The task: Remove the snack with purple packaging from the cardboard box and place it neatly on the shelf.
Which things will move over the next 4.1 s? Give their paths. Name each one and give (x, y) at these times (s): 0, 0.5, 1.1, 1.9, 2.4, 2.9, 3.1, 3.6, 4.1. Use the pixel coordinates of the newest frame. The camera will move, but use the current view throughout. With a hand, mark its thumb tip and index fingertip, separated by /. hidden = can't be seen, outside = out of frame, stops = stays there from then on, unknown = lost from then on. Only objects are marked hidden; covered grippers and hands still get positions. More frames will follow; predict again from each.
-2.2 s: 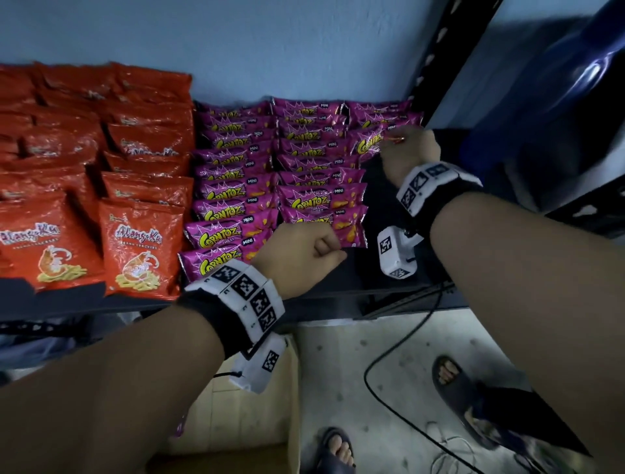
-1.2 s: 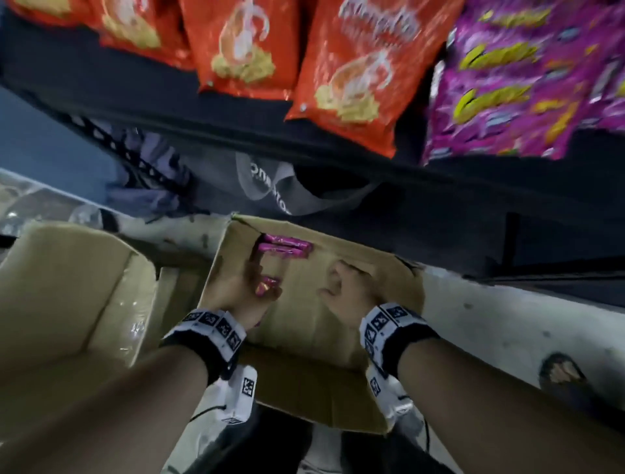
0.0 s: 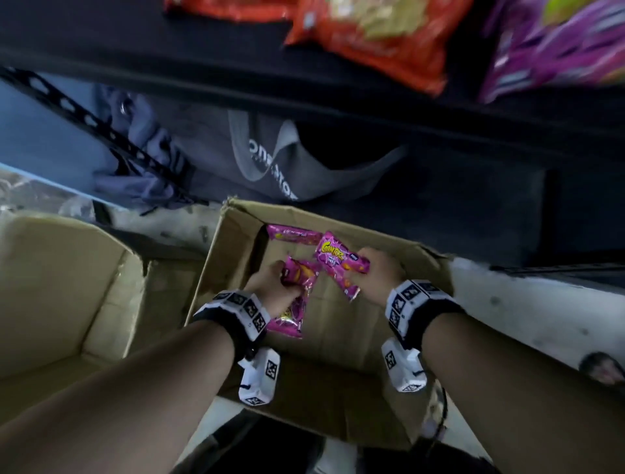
purple Corntoz snack packet: (339, 262) (561, 265) hidden outside outside outside stops
purple Corntoz snack packet: (296, 293) (443, 254) outside outside outside hidden hidden outside outside
left hand: (300, 287)/(294, 282) (450, 261)/(429, 229) outside outside outside outside unknown
right hand: (343, 270)/(350, 270) (534, 266)/(547, 258) unknown

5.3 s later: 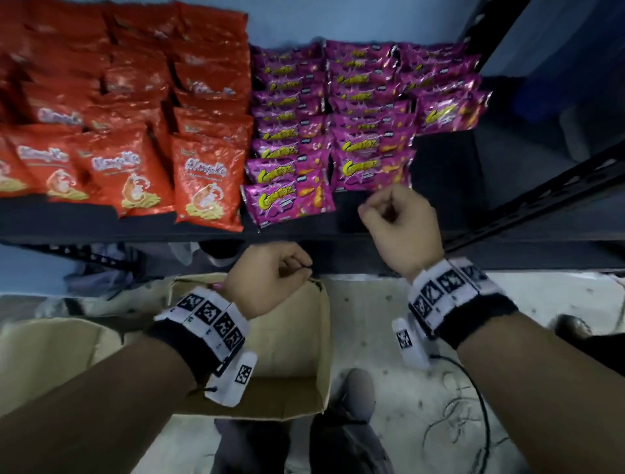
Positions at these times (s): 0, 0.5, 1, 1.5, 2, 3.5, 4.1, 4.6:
purple Corntoz snack packet: (240, 286) (240, 286) (236, 285) (250, 300) (248, 308) (443, 108) (441, 123) (446, 123)
left hand: (306, 273)/(309, 268) (203, 321)/(191, 309) (184, 296)/(159, 279) (180, 293)/(177, 280) (182, 292)/(180, 282) (333, 225)/(332, 205) (333, 224)/(333, 206) (318, 220)/(324, 208)
right hand: (364, 207)/(368, 211) (246, 312)/(256, 311) (226, 309)/(233, 293) (249, 295)/(252, 294) (241, 316)/(246, 310) (448, 113)/(454, 96) (457, 134)/(451, 108) (432, 131)/(437, 125)

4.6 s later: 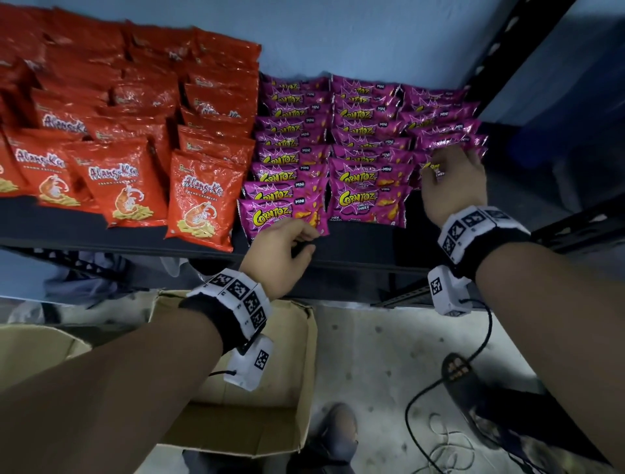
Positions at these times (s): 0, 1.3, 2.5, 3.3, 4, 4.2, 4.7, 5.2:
purple Corntoz snack packet: (441, 162) (450, 176) (447, 181) stops
purple Corntoz snack packet: (367, 204) (367, 204) (379, 196) (374, 207) (358, 197) (356, 192) (352, 179) (354, 183)
purple Corntoz snack packet: (281, 216) (266, 200) (283, 200) (307, 224) (301, 198) (304, 192) (305, 170) (308, 170)
left hand: (309, 247)/(316, 236) (329, 203)/(326, 182) (364, 212)/(354, 191) (308, 245)/(295, 205) (301, 213)/(295, 158) (309, 211)/(301, 145) (306, 198)/(303, 130) (309, 202)/(304, 126)
right hand: (427, 170)/(432, 164) (477, 185)/(472, 170) (393, 214)/(407, 173) (383, 219)/(394, 201) (342, 213)/(366, 151) (334, 210)/(361, 141) (327, 190)/(355, 123) (328, 204)/(358, 127)

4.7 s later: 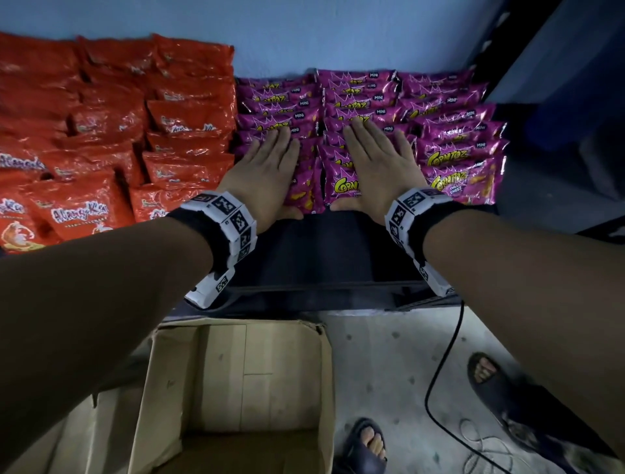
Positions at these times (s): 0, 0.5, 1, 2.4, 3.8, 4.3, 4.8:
purple Corntoz snack packet: (462, 183) (462, 183) (464, 180) (456, 160) stops
purple Corntoz snack packet: (353, 187) (356, 191) (379, 200) (383, 194) (420, 218) (458, 190) (453, 182)
purple Corntoz snack packet: (298, 191) (301, 193) (297, 208) stops
left hand: (303, 213)/(292, 138) (307, 219)/(292, 134) (370, 222)/(362, 154) (358, 219)/(356, 193) (396, 218)/(378, 187) (370, 203)/(362, 166) (371, 203)/(365, 177)
right hand: (326, 203)/(350, 124) (329, 220)/(355, 128) (433, 170)/(507, 160) (436, 163)/(449, 170) (454, 195)/(450, 200) (478, 177)/(502, 189) (444, 163)/(475, 179)

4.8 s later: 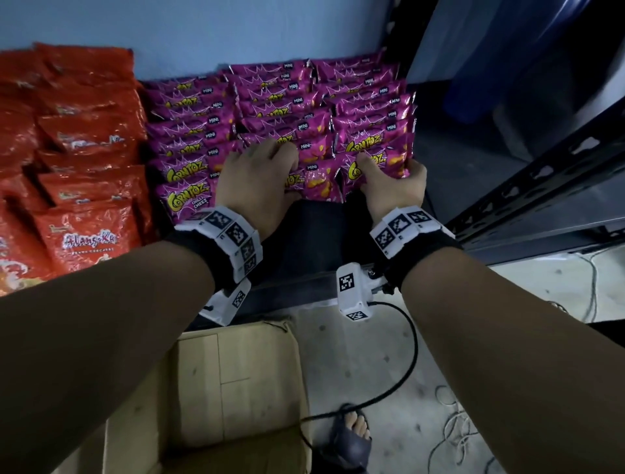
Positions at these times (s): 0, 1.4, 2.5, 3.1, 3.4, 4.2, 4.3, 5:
purple Corntoz snack packet: (192, 196) (187, 193) hidden (207, 189) stops
red Along-Ko snack bag: (90, 240) (90, 240) (90, 240) (91, 229) (97, 216) (93, 208) (91, 208) (102, 202)
red Along-Ko snack bag: outside outside outside outside (5, 222) (8, 218) (6, 217) outside
left hand: (297, 195)/(285, 170) (239, 227)/(210, 197) (41, 288)/outside (37, 284)/outside (46, 266)/outside (55, 255)/outside (57, 253)/outside outside
right hand: (357, 147)/(397, 158) (274, 196)/(302, 181) (93, 262)/(108, 169) (80, 276)/(58, 157) (84, 258)/(60, 148) (79, 251)/(50, 129) (77, 251)/(46, 130) outside

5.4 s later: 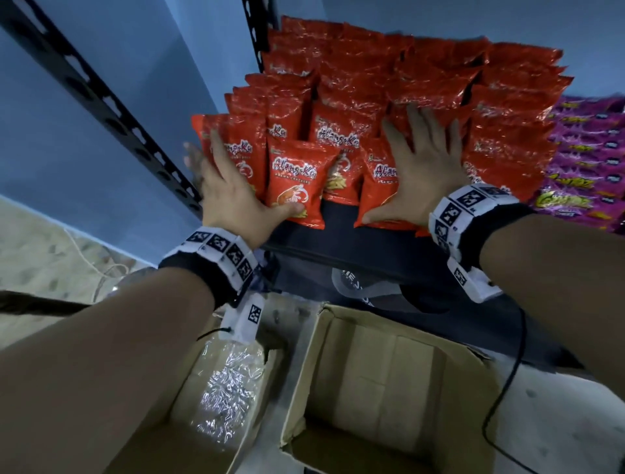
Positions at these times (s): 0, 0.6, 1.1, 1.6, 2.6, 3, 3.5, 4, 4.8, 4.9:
red Along-Ko snack bag: (500, 191) (500, 191) (500, 191) (500, 191) (487, 194) (485, 182) (491, 180) (590, 173) hidden hidden
red Along-Ko snack bag: (391, 184) (389, 179) (385, 169) (387, 178) (396, 180) (401, 171) (402, 169) (457, 163) hidden hidden
red Along-Ko snack bag: (296, 183) (329, 176) (333, 158) (327, 161) (328, 160) (328, 160) (328, 160) (328, 160) hidden hidden
red Along-Ko snack bag: (232, 154) (267, 146) (270, 130) (266, 135) (267, 137) (267, 137) (267, 137) (267, 137) hidden hidden
left hand: (305, 203)/(211, 134) (338, 193)/(244, 145) (341, 171)/(254, 127) (333, 179)/(278, 150) (414, 243)/(397, 214) (422, 226)/(405, 195) (421, 233)/(403, 212) (479, 287)/(426, 240) unknown
right hand: (358, 224)/(388, 118) (358, 216)/(390, 110) (358, 203)/(390, 108) (363, 221)/(397, 118) (459, 239)/(457, 223) (464, 231)/(463, 210) (473, 240)/(460, 222) (540, 299)/(525, 251) unknown

